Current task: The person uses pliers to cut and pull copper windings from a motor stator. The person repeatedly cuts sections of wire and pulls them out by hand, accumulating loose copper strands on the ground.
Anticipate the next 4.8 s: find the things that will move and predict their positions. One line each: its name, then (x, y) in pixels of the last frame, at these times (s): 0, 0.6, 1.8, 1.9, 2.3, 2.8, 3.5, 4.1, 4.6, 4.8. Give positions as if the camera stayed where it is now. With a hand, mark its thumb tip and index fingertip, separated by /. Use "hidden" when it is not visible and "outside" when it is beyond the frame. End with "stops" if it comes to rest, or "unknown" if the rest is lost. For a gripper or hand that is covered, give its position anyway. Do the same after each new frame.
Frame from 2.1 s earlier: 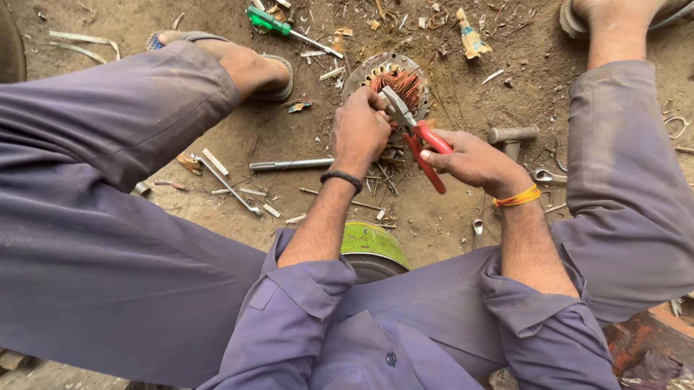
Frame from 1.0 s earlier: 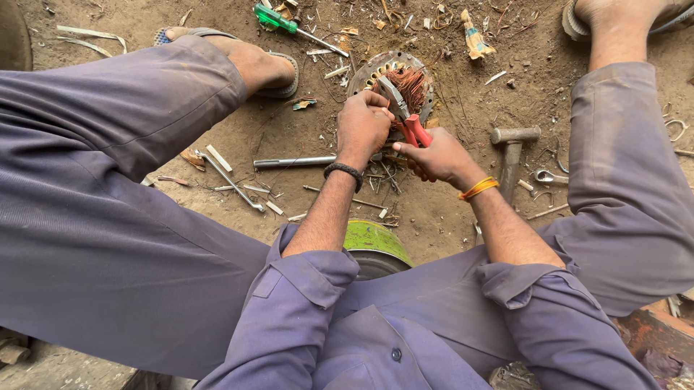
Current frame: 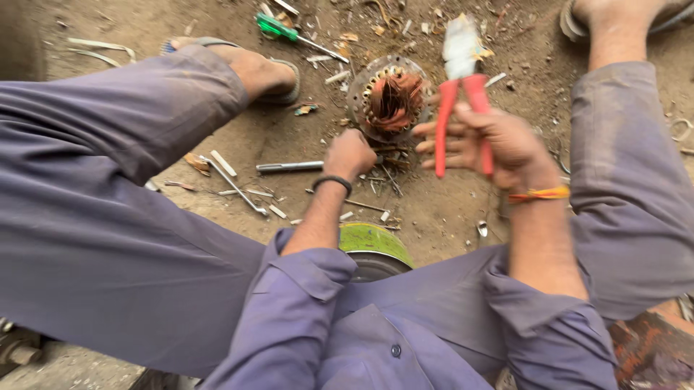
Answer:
red-handled pliers: (463, 87) (447, 123) (457, 139) (458, 139) (456, 140) (450, 144) (440, 145) (451, 145) (439, 147) (446, 144)
left hand: (365, 145)/(364, 142) (379, 104)/(379, 90) (428, 147)/(377, 112) (433, 157)/(383, 118) (419, 122)/(399, 116) (417, 130)/(395, 114) (395, 122)/(389, 117) (385, 107)/(387, 107) (395, 115)/(395, 91) (397, 117)/(393, 95)
right hand: (463, 109)/(441, 110) (452, 150)/(456, 162) (461, 166)/(467, 177) (460, 168)/(468, 177) (461, 169)/(467, 174) (453, 168)/(459, 175) (450, 173)/(453, 175) (457, 172)/(465, 177) (453, 178)/(452, 177) (458, 173)/(457, 173)

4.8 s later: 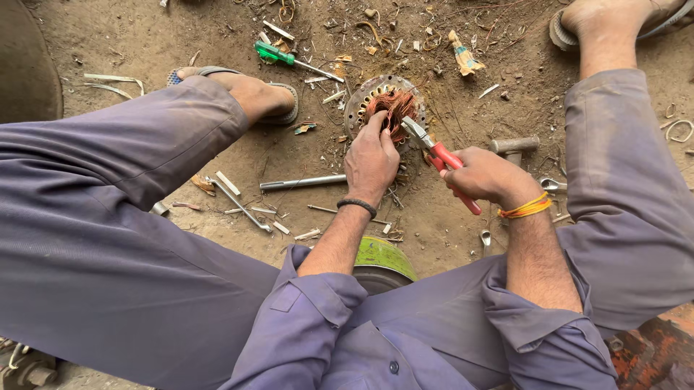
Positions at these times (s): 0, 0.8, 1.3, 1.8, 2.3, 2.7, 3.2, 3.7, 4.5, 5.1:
red-handled pliers: (435, 153) (419, 155) (416, 151) (407, 146) (404, 145) (398, 145) (401, 145) (396, 146) (399, 145) (450, 102)
left hand: (385, 130)/(381, 108) (381, 129)/(377, 128) (383, 132)/(384, 131) (387, 133)/(384, 137) (376, 132)/(380, 130) (362, 133)/(362, 130) (381, 134)/(377, 132) (372, 132)/(370, 132) (372, 134)/(370, 135) (366, 156)/(365, 155)
right hand: (447, 181)/(448, 180) (427, 181)/(427, 182) (421, 176)/(418, 170) (412, 168)/(404, 157) (395, 167)/(401, 180) (386, 166)/(402, 180) (401, 161)/(393, 169) (394, 167)/(397, 176) (403, 169)/(417, 174) (446, 116)/(433, 113)

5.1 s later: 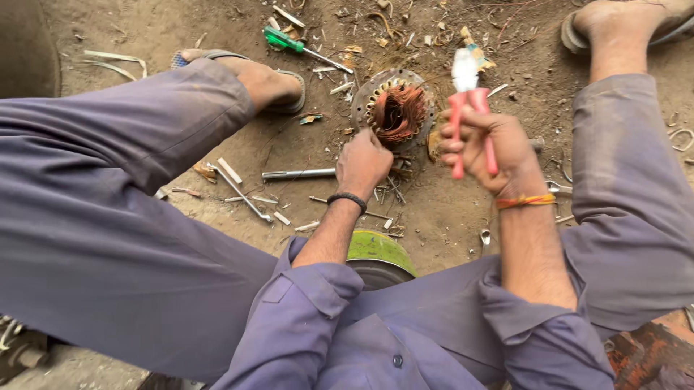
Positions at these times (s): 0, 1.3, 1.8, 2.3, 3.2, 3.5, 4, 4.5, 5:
red-handled pliers: (468, 97) (440, 145) (434, 138) (438, 136) (443, 137) (445, 137) (465, 154) (432, 170) (426, 158)
left hand: (377, 148)/(376, 147) (418, 150)/(406, 135) (414, 149)/(400, 128) (416, 144)/(388, 117) (423, 150)/(405, 138) (400, 137)/(387, 138) (408, 130)/(400, 122) (391, 123)/(389, 127) (388, 121)/(388, 121)
right hand: (464, 111)/(450, 107) (435, 168)/(433, 175) (429, 165)/(429, 171) (432, 162)/(434, 169) (438, 162)/(440, 168) (441, 157)/(440, 161) (465, 183)/(468, 185) (442, 194)/(444, 196) (432, 187)/(431, 183)

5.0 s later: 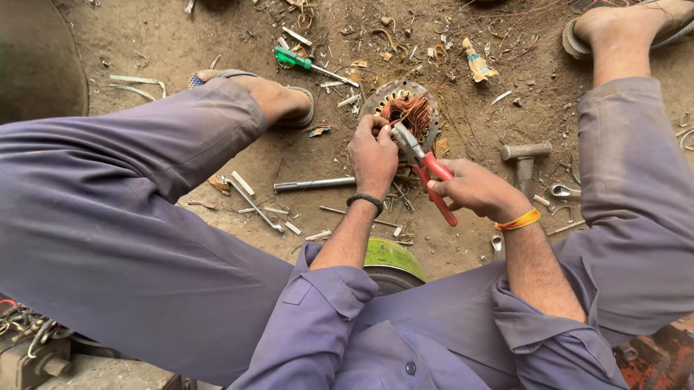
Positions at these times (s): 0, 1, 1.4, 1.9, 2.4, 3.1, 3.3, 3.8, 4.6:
red-handled pliers: (424, 161) (411, 144) (427, 148) (446, 145) (434, 139) (428, 143) (434, 136) (434, 125) (491, 117)
left hand: (386, 127)/(386, 127) (423, 148)/(415, 170) (451, 150)/(444, 160) (476, 154)/(460, 163) (444, 142)/(420, 153) (402, 130)/(402, 125) (400, 131)/(402, 127) (398, 140)/(400, 138) (391, 131)/(385, 108)
right hand: (431, 190)/(431, 186) (408, 158)/(407, 178) (435, 171)/(427, 185) (450, 173)/(444, 179) (440, 166)/(427, 170) (432, 168)/(433, 172) (433, 167)/(438, 168) (442, 147)/(428, 156) (493, 148)/(484, 137)

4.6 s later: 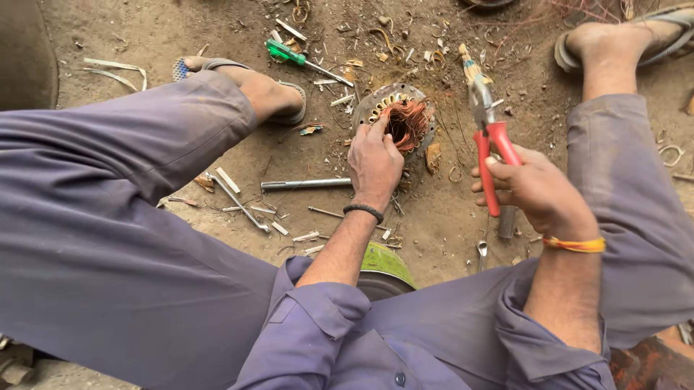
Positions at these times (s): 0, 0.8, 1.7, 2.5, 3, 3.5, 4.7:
red-handled pliers: (488, 130) (438, 159) (438, 158) (436, 163) (441, 173) (435, 168) (435, 164)
left hand: (388, 137)/(384, 114) (416, 167)/(413, 160) (418, 150)/(391, 123) (417, 171)/(404, 166) (392, 138)/(389, 139) (393, 138)/(395, 142) (400, 141)/(398, 144)
right hand: (490, 161)/(480, 148) (434, 186)/(433, 187) (437, 191)/(438, 193) (432, 187)/(433, 192) (455, 208)/(458, 203) (449, 201)/(438, 182) (448, 200)/(436, 180)

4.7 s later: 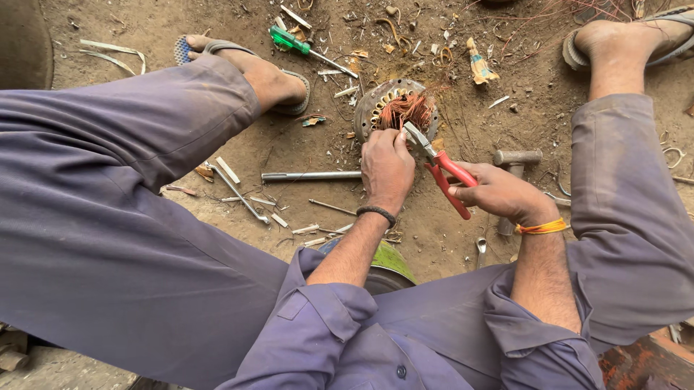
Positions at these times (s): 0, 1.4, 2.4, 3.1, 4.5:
red-handled pliers: (437, 159) (420, 142) (422, 147) (425, 133) (441, 165)
left hand: (402, 135)/(400, 138) (402, 139)/(393, 132) (393, 145)/(389, 141) (396, 135)/(392, 136) (420, 156)/(410, 136)
right hand: (449, 196)/(437, 175) (422, 168)/(424, 182) (417, 175)/(434, 165) (431, 162)/(437, 154) (439, 184)/(446, 202)

